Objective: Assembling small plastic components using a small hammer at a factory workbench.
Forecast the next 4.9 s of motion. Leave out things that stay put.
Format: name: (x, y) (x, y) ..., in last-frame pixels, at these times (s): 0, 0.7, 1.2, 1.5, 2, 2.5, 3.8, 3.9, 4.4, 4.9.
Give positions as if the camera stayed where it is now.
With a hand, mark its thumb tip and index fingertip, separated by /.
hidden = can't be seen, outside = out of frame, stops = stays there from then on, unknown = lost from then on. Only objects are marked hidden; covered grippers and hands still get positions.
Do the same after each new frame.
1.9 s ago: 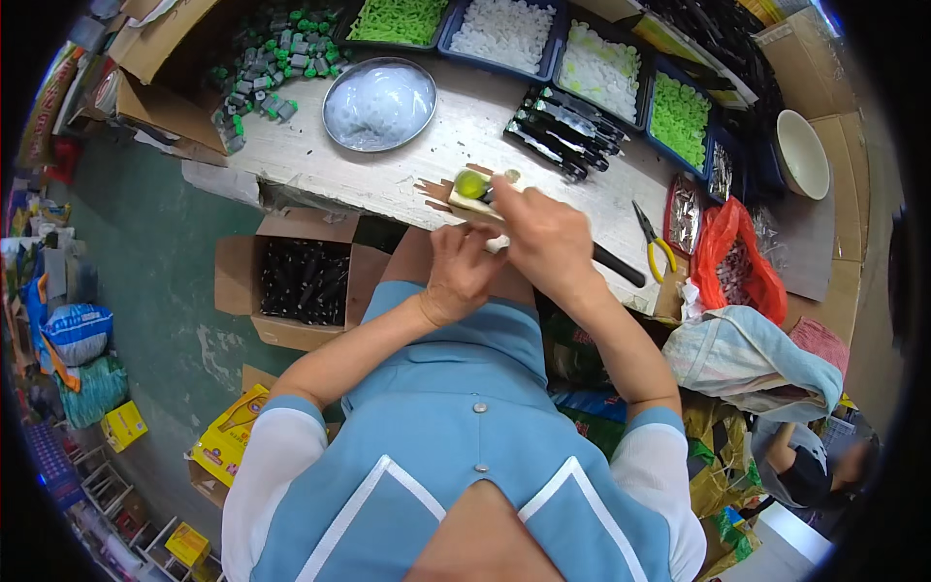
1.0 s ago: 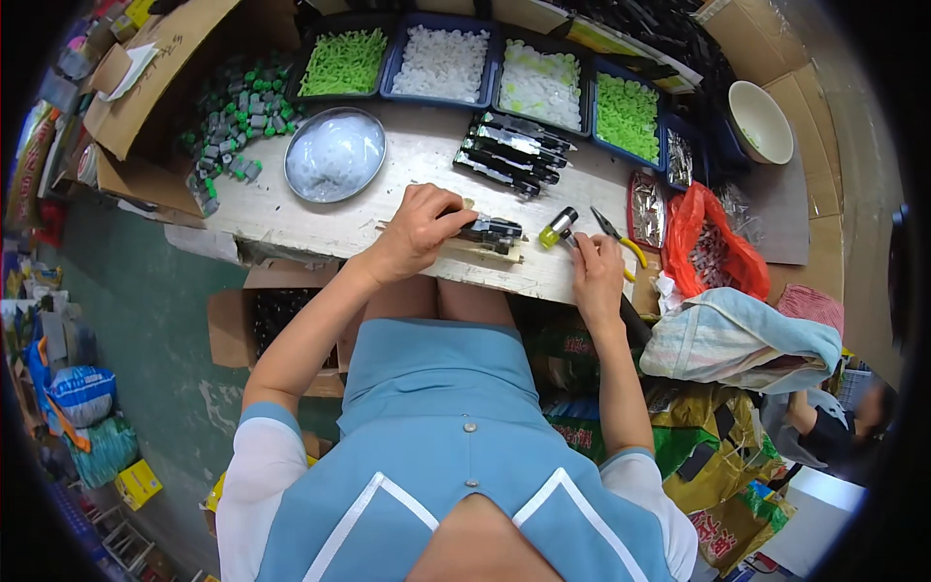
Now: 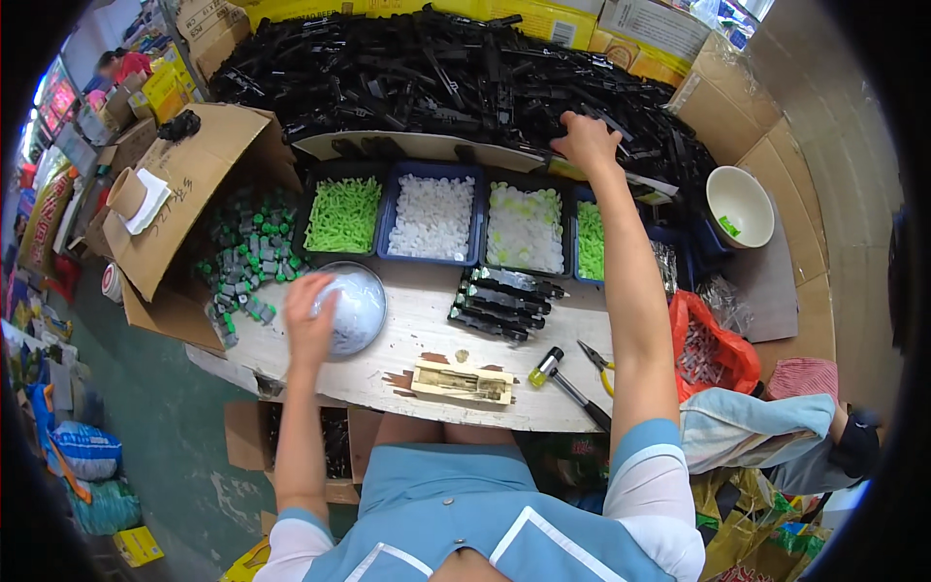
black plastic housing half: hidden (588, 166) (558, 196) (589, 195) (524, 371) (464, 376) stops
black plastic cover half: hidden (580, 154) (535, 249) stops
gray plastic piece with green tip: hidden hidden hidden hidden (267, 337) (311, 358) (428, 372) stops
left hand: (335, 296)/(332, 279) (243, 333)/(231, 317) (255, 329)/(247, 314) (250, 333)/(239, 322) (277, 343)/(268, 330) (326, 359)/(316, 343) (426, 364)/(422, 360) (426, 363)/(421, 350) (435, 236)/(429, 224) (443, 279)/(445, 263)
right hand: (565, 137)/(565, 123) (619, 164)/(613, 168) (579, 199)/(573, 198) (580, 207)/(588, 201) (528, 379)/(531, 368) (430, 390)/(440, 355) (621, 320)/(623, 315) (630, 325)/(633, 316) (638, 321)/(635, 313) (628, 322)/(625, 314)

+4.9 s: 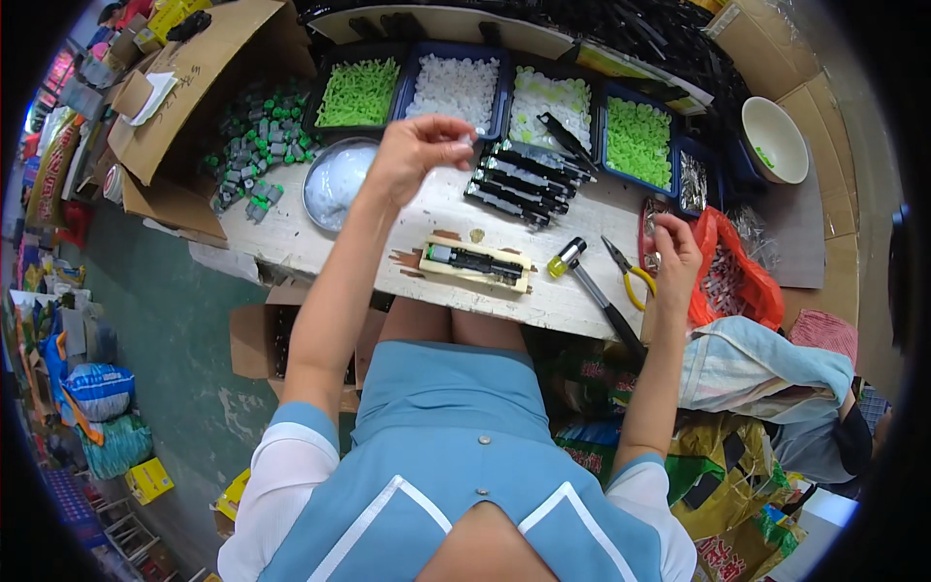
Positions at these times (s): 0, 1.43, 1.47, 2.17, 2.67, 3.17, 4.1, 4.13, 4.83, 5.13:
small white plastic part: (465, 141) (467, 265) (467, 265) (463, 252) hidden hidden hidden hidden hidden hidden
small whitish plastic lever: hidden hidden hidden hidden hidden hidden (501, 212) (503, 224) (478, 293) (473, 287)
left hand: (466, 147)/(470, 131) (465, 272)/(469, 256) (466, 271)/(470, 255) (452, 250)/(456, 237) (456, 253)/(451, 241) (523, 116)/(528, 115) (496, 203)/(502, 201) (494, 213)/(501, 212) (471, 292)/(473, 289) (464, 283)/(470, 279)
right hand: (659, 228)/(656, 218) (477, 268)/(476, 262) (478, 266)/(478, 261) (474, 255)/(469, 249) (512, 247)/(502, 235) (657, 245)/(662, 242) (662, 236)/(665, 235) (654, 237)/(657, 236) (509, 293)/(489, 283) (496, 289)/(479, 276)

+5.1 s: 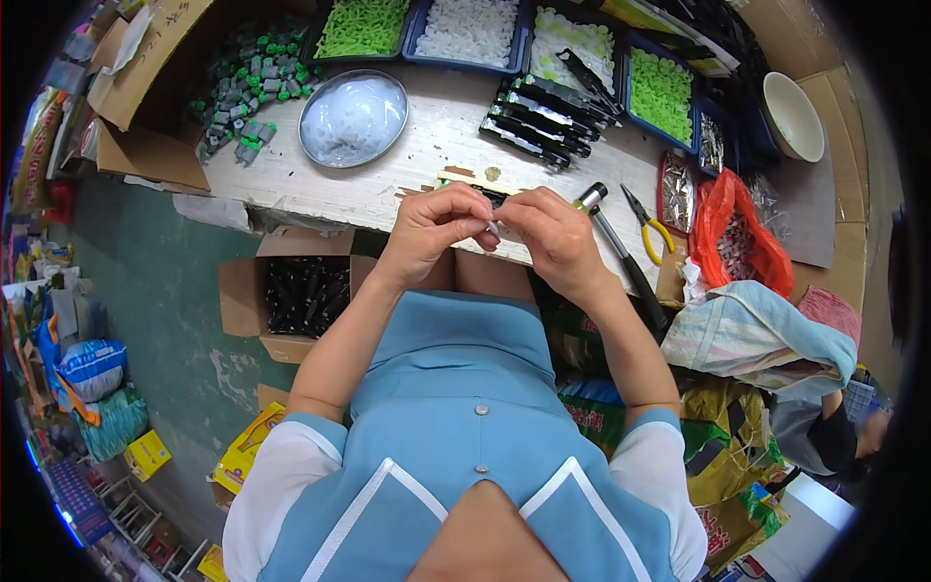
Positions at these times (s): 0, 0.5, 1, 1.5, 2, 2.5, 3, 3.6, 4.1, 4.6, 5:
small whitish plastic lever: (492, 228) (473, 195) hidden hidden hidden hidden hidden hidden hidden hidden hidden
small green plastic lever: hidden hidden hidden hidden hidden hidden (567, 142) (524, 189) (487, 230) stops
tiny metal spring: hidden hidden hidden hidden hidden hidden (622, 164) (527, 190) (515, 204) (503, 218) (500, 217)
left hand: (481, 224)/(488, 220) (467, 206)/(476, 186) (473, 208)/(482, 188) (614, 124)/(612, 123) (631, 104)/(632, 103) (657, 95)/(654, 94) (587, 153)/(603, 150) (494, 208)/(510, 202) (492, 233)/(509, 210) (476, 222)/(477, 217) (480, 230)/(487, 217)
right hand: (517, 231)/(500, 215) (504, 213)/(504, 206) (527, 202)/(525, 196) (677, 210)/(682, 208) (673, 202)/(673, 199) (681, 199)/(682, 195) (626, 183)/(627, 169) (536, 204)/(532, 193) (503, 210)/(502, 199) (515, 198)/(511, 186) (511, 200)/(504, 192)

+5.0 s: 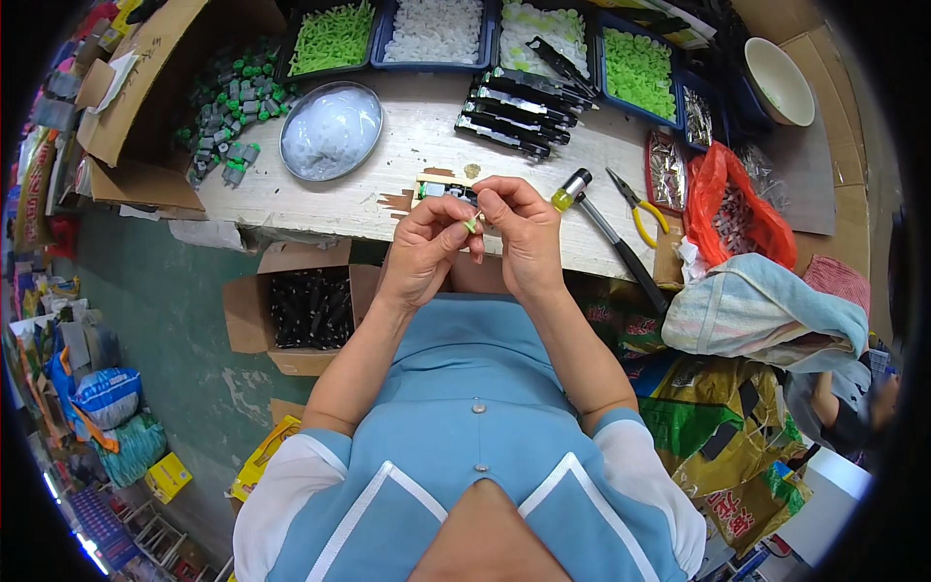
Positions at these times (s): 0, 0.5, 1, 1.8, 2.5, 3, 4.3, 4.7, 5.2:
small green plastic lever: (471, 226) (467, 218) (494, 196) hidden hidden (473, 196) stops
thin green plastic pin: hidden hidden hidden hidden hidden hidden hidden (308, 158) (331, 163)
small gray plastic plunger: hidden hidden hidden hidden hidden hidden hidden (730, 204) (573, 190)
left hand: (460, 229)/(466, 216) (455, 221)/(460, 212) (442, 211)/(443, 208) (462, 209)/(463, 202) (478, 209)/(479, 195) (321, 60)/(325, 56) (298, 165)/(302, 159) (305, 163)/(304, 157) (322, 160)/(321, 156)
right hand: (488, 196)/(481, 189) (484, 219)/(486, 207) (505, 206)/(507, 200) (486, 202)/(480, 199) (730, 241)/(735, 233) (725, 236)/(727, 229) (728, 215)/(733, 214) (729, 211)/(735, 203) (581, 200)/(580, 183)

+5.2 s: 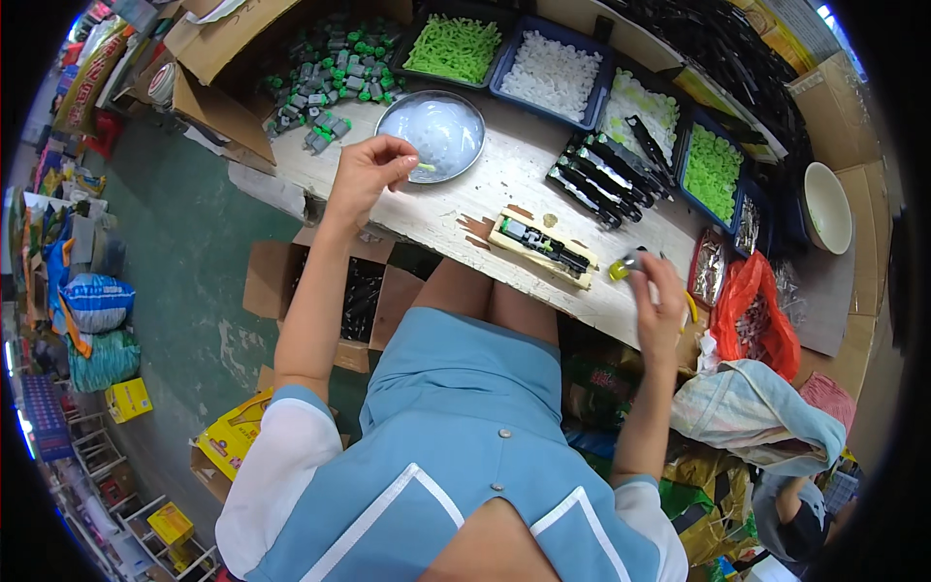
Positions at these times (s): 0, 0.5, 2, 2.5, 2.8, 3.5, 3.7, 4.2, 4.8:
black plastic cover half: (649, 147) (649, 147) (649, 147) (649, 147) (649, 147) (649, 147) (649, 147) (649, 147) (680, 139)
thin green plastic pin: (423, 167) (506, 211) (553, 246) stops
small gray plastic plunger: (633, 263) (534, 232) (572, 259) stops
left hand: (417, 162)/(416, 157) (497, 204)/(500, 196) (535, 252)/(542, 234) (537, 252)/(543, 236) (536, 252)/(535, 251) stops
right hand: (636, 274)/(640, 259) (540, 248)/(546, 235) (585, 268)/(590, 265) (578, 266)/(585, 263) (579, 266)/(591, 267) (577, 259)/(590, 268) (576, 255)/(590, 264) (580, 252)/(590, 256) (680, 161)/(688, 138)

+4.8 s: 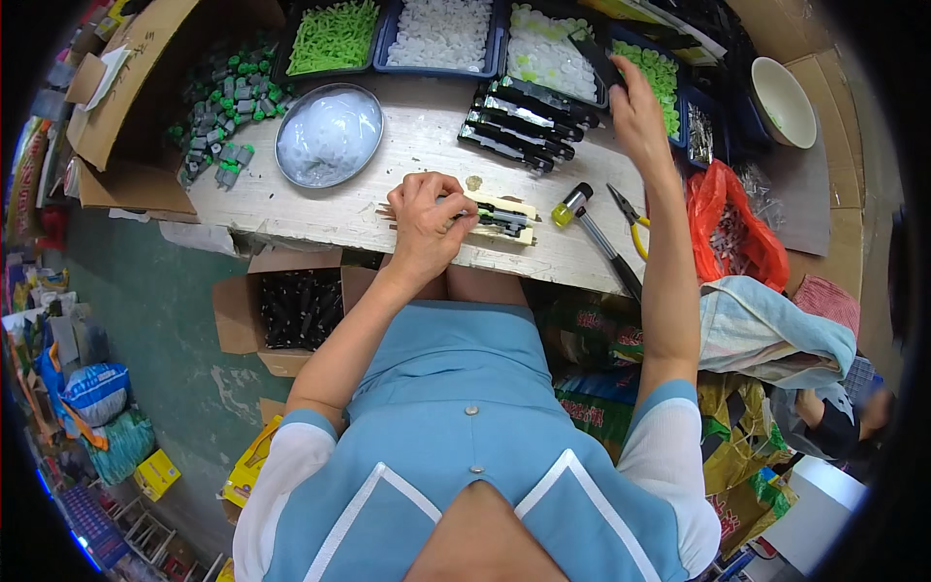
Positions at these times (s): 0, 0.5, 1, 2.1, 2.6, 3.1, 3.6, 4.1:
small hammer with yellow tip and black handle: (604, 244) (604, 244) (604, 244) (579, 280) (577, 270) (548, 246) (535, 215) (537, 220)
black plastic cover half: (599, 63) (461, 210) (458, 208) (471, 216) stops
left hand: (471, 223)/(469, 217) (440, 227)/(430, 181) (434, 216)/(458, 190) (438, 216)/(474, 211) (436, 204)/(474, 191) (433, 210)/(464, 162) (478, 257)/(489, 229) (474, 256)/(487, 235)
right hand: (606, 85)/(609, 60) (480, 225)/(480, 200) (472, 222)/(469, 195) (533, 241)/(542, 234) (537, 225)/(544, 218) (506, 195)/(514, 197) (491, 186)/(496, 181) (489, 183)/(497, 182)

